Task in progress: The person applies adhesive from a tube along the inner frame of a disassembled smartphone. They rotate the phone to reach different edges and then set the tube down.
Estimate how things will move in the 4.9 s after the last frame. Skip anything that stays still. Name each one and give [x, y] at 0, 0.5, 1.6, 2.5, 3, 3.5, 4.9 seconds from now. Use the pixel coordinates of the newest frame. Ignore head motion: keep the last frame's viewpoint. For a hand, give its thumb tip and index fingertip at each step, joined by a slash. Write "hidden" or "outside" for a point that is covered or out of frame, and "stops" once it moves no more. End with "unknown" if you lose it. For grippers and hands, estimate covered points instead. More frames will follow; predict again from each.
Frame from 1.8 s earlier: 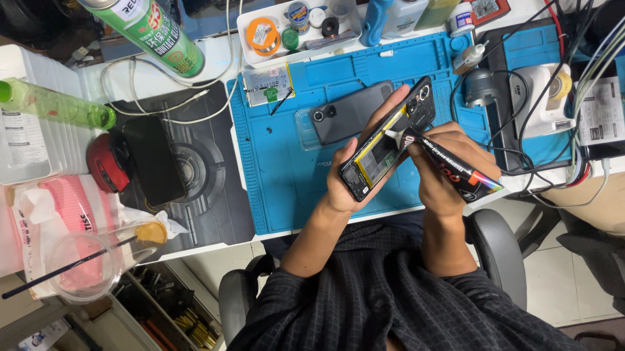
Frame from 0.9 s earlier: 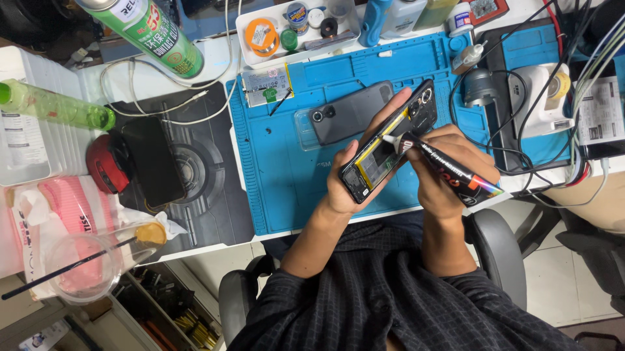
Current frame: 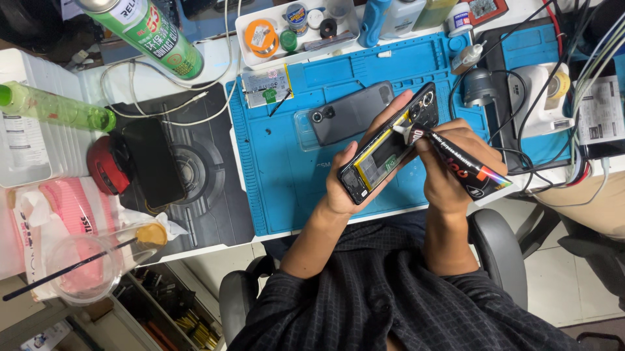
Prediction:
disassembled smartphone with exposed battery: [387, 144] [388, 145] [388, 148] [389, 150] [389, 152] [388, 153] [386, 157]
black adhesive tube: [459, 163] [461, 164] [468, 163] [477, 161] [476, 164] [484, 161] [489, 163]
left hand: [346, 144]/[405, 97] [347, 145]/[407, 98] [345, 147]/[408, 101] [344, 151]/[410, 106] [345, 152]/[412, 107] [344, 153]/[411, 110] [340, 159]/[410, 114]
right hand: [414, 138]/[428, 137] [415, 141]/[432, 140] [423, 138]/[438, 138] [430, 131]/[446, 134] [429, 137]/[446, 138] [437, 131]/[452, 134] [442, 133]/[459, 138]

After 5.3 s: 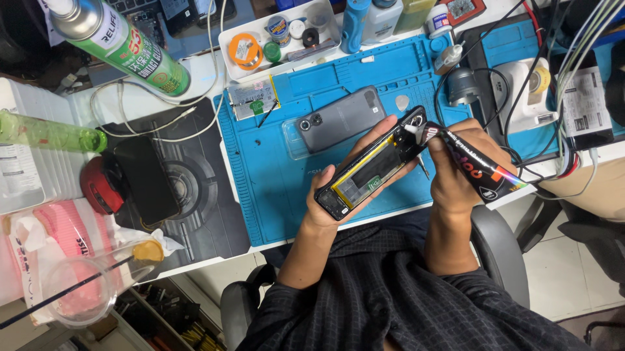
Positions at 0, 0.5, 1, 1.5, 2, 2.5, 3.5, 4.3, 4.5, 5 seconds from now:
disassembled smartphone with exposed battery: [370, 164] [371, 165] [368, 163] [368, 165] [369, 166] [369, 165] [368, 167] [346, 153] [341, 151] [357, 159]
black adhesive tube: [473, 163] [480, 159] [479, 158] [481, 158] [486, 155] [484, 158] [490, 155] [503, 151] [496, 146] [477, 151]
left hand: [324, 168]/[394, 120] [323, 168]/[392, 121] [319, 167]/[390, 120] [319, 169]/[390, 121] [320, 169]/[391, 122] [318, 170]/[391, 122] [318, 170]/[391, 124] [291, 147]/[357, 114] [293, 149]/[342, 123] [317, 164]/[344, 137]
right hand: [427, 135]/[442, 139] [432, 130]/[447, 133] [434, 131]/[448, 131] [434, 129]/[449, 131] [440, 126]/[450, 131] [441, 130]/[454, 134] [449, 126]/[459, 132] [470, 138]/[483, 130] [479, 139]/[468, 132] [484, 155]/[462, 141]

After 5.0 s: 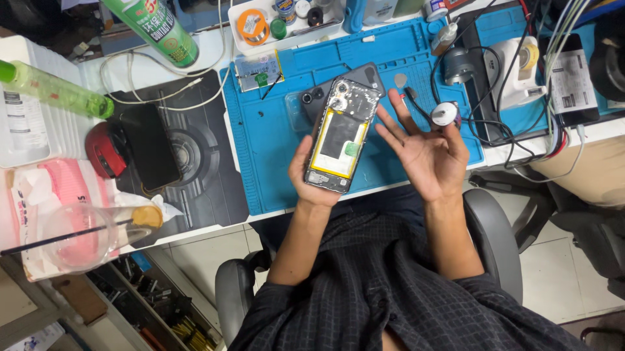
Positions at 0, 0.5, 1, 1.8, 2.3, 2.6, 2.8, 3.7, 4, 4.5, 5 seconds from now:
disassembled smartphone with exposed battery: [343, 136] [352, 154] [352, 164] stops
black adhesive tube: [445, 115] [465, 62] [455, 52] [477, 59] [473, 53] [475, 40] [477, 35] [472, 38] [485, 44] [456, 52] [458, 46]
small white tube cap: [368, 39] [368, 39] [368, 39] [368, 39] [372, 29] [411, 37] [405, 32] [398, 35] [401, 37] [398, 38] [395, 39]
left hand: [305, 138]/[330, 115] [320, 114]/[366, 132] [331, 121]/[349, 144] [370, 74]/[367, 73] [365, 40]/[370, 36] [409, 44]/[407, 29] [409, 38]/[413, 23] [400, 42]/[404, 26] [398, 44]/[402, 30] [399, 51]/[404, 32] [401, 49]/[393, 37]
right hand: [452, 119]/[432, 105] [450, 64]/[436, 63] [439, 53]/[430, 65] [457, 60]/[449, 64] [442, 52]/[439, 45] [454, 38]/[441, 34] [456, 33]/[439, 31] [450, 37]/[438, 30] [447, 36]/[455, 30] [418, 49]/[432, 42] [423, 46]/[429, 39]

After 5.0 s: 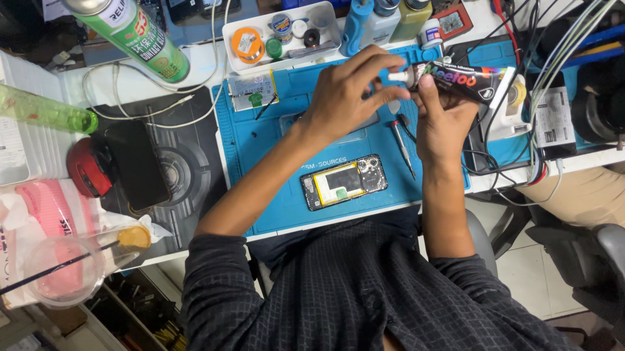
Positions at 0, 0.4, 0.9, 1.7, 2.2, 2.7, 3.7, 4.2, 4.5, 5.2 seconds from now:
disassembled smartphone with exposed battery: [344, 182] [344, 182] [344, 182] [348, 181] [359, 132] [358, 112] [339, 120] [337, 121] [342, 121] [349, 127]
black adhesive tube: [461, 82] [449, 72] [397, 57] [412, 56] stops
small white tube cap: [397, 77] [398, 86] [362, 77] [380, 79] stops
left hand: [403, 87]/[394, 72] [392, 92]/[385, 85] [350, 221]/[335, 157] [352, 210]/[337, 165] [354, 151]/[344, 99] [373, 133]/[355, 70] [350, 144]/[314, 83] [345, 140]/[314, 81] [350, 138]/[317, 81] [349, 143]/[329, 85]
right hand: [425, 79]/[430, 71] [415, 76]/[412, 72] [389, 64]/[418, 47] [441, 191]/[412, 164] [490, 148]/[417, 112] [412, 199]/[414, 148] [390, 231]/[364, 187] [400, 224]/[372, 175] [393, 231]/[365, 191] [405, 233]/[369, 186]

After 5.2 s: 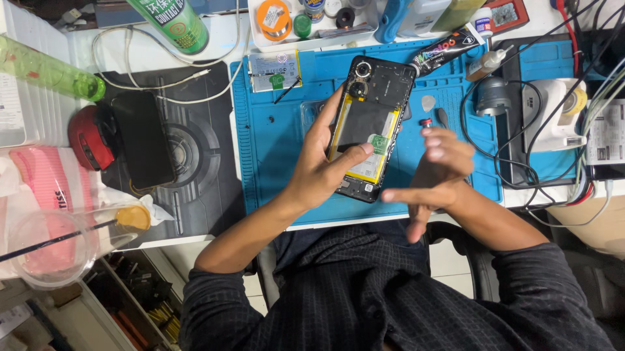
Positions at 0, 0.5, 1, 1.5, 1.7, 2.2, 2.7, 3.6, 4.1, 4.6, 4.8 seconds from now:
disassembled smartphone with exposed battery: [369, 129] [372, 134] [377, 139] [378, 140] [378, 142] [377, 145] [378, 147] [369, 161] stops
left hand: [369, 149]/[354, 81] [365, 155]/[360, 87] [369, 157]/[368, 91] [373, 159]/[371, 92] [369, 162]/[368, 95] [372, 163]/[376, 95] [370, 172]/[373, 97] [374, 180]/[373, 120] [377, 176]/[374, 121] stops
right hand: [416, 252]/[384, 197] [417, 242]/[388, 183] [412, 250]/[380, 199] [405, 252]/[378, 198] [409, 244]/[383, 189] [409, 249]/[380, 191] [412, 257]/[380, 202] [414, 249]/[384, 192] [407, 257]/[373, 197] [415, 258]/[383, 199] [410, 249]/[380, 189]

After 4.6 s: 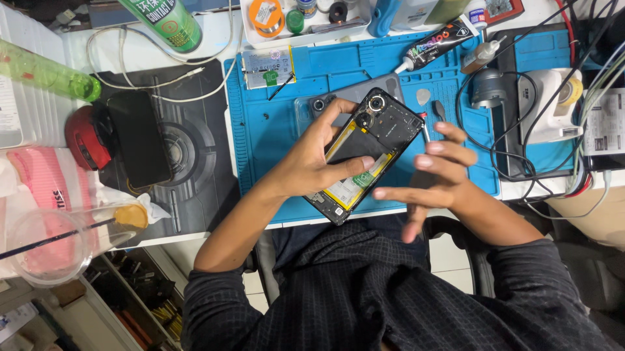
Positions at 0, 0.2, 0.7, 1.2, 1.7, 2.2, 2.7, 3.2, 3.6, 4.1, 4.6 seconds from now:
disassembled smartphone with exposed battery: [361, 156] [361, 158] [360, 158] [358, 158] [357, 158] [356, 162] [365, 158] [336, 94] [331, 94] [332, 96] [337, 98]
left hand: [372, 165]/[367, 118] [369, 168]/[365, 119] [369, 166]/[367, 117] [369, 166]/[366, 118] [367, 167]/[366, 117] [366, 172]/[368, 125] [276, 88]/[366, 123] [357, 132]/[346, 70] [359, 127]/[334, 66] [358, 130]/[338, 71] [356, 137]/[345, 73]
right hand: [410, 252]/[378, 194] [406, 244]/[375, 184] [409, 240]/[378, 180] [411, 239]/[381, 177] [433, 229]/[407, 162] [445, 192]/[450, 120] [402, 194]/[460, 68] [338, 165]/[426, 104] [343, 197]/[355, 154] [356, 195]/[359, 159] [384, 195]/[386, 164]

